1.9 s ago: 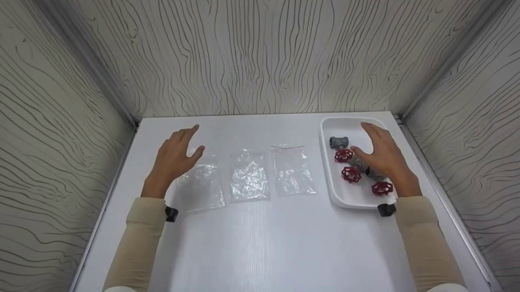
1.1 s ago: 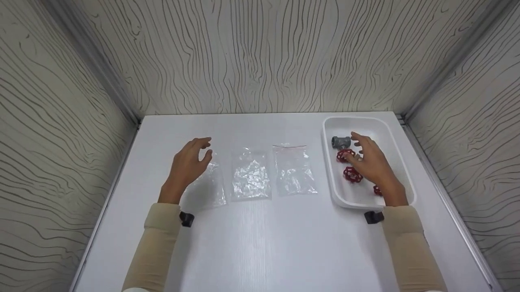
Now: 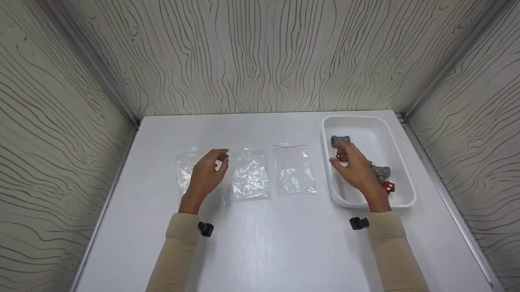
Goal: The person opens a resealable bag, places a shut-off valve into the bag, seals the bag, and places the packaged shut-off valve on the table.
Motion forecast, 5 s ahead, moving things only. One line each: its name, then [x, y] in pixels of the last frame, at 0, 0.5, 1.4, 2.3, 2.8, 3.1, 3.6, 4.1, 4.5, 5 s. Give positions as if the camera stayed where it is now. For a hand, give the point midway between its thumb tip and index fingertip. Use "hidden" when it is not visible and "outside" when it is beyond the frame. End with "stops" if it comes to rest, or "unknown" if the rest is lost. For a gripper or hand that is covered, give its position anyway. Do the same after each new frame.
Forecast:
left hand: [234, 162] [241, 164] [258, 169] [273, 174] [280, 178] [282, 180] [282, 184] [282, 184] [281, 184] [277, 181]
right hand: [339, 159] [333, 162] [320, 169] [317, 172] [313, 174] [312, 176] [315, 180] [316, 179] [315, 178] [314, 176]

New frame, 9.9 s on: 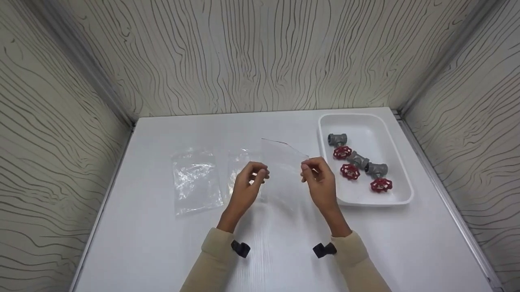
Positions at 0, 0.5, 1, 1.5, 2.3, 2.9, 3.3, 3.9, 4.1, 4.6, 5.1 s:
left hand: [273, 175] [282, 173] [283, 173] [284, 176] [293, 184] [288, 185] [284, 182] [289, 189] [288, 191] [282, 190] [282, 190]
right hand: [309, 172] [296, 183] [291, 192] [290, 194] [290, 180] [293, 180] [289, 183] [292, 182] [293, 182] [300, 180] [297, 183]

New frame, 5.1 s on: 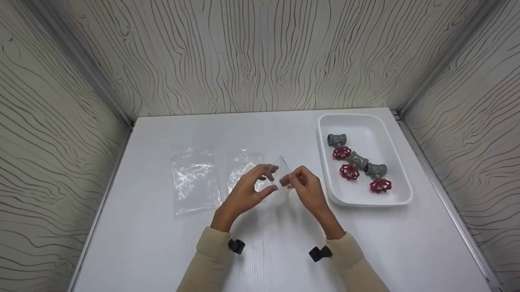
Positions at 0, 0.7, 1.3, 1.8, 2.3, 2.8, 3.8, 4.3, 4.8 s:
right hand: [296, 184] [304, 181] [297, 185] [304, 178] [319, 167] [337, 158] [358, 163] stops

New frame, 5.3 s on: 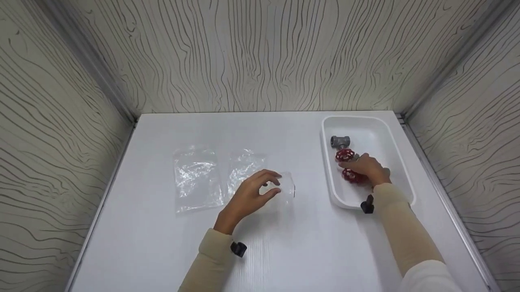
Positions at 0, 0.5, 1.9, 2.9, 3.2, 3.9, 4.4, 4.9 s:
gray shut-off valve with red handwheel: [356, 169] [356, 169] [360, 167] [369, 164] [365, 163] [348, 162] [336, 164] [322, 168]
right hand: [358, 169] [357, 173] [370, 168] [372, 168] [370, 168] [354, 168] [342, 171] [330, 177]

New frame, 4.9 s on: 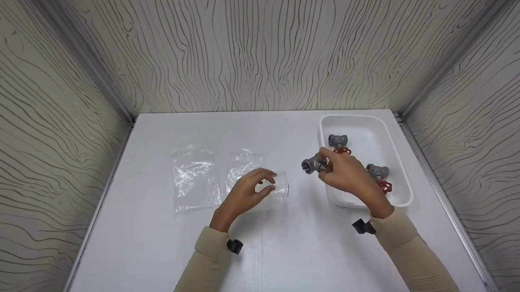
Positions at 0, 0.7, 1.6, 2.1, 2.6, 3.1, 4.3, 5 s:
clear resealable bag with red strip: [277, 189] [278, 186] [278, 188] [278, 190] [278, 195] [278, 199] [282, 203] [283, 205]
gray shut-off valve with red handwheel: [319, 166] [303, 176] [293, 185] [290, 189] [288, 192] [287, 194] [287, 200] [288, 204]
left hand: [281, 192] [281, 191] [282, 193] [284, 196] [287, 200] [287, 202] [287, 206] [286, 208]
right hand: [328, 176] [312, 187] [302, 195] [299, 199] [292, 201] [291, 204] [289, 205] [287, 209]

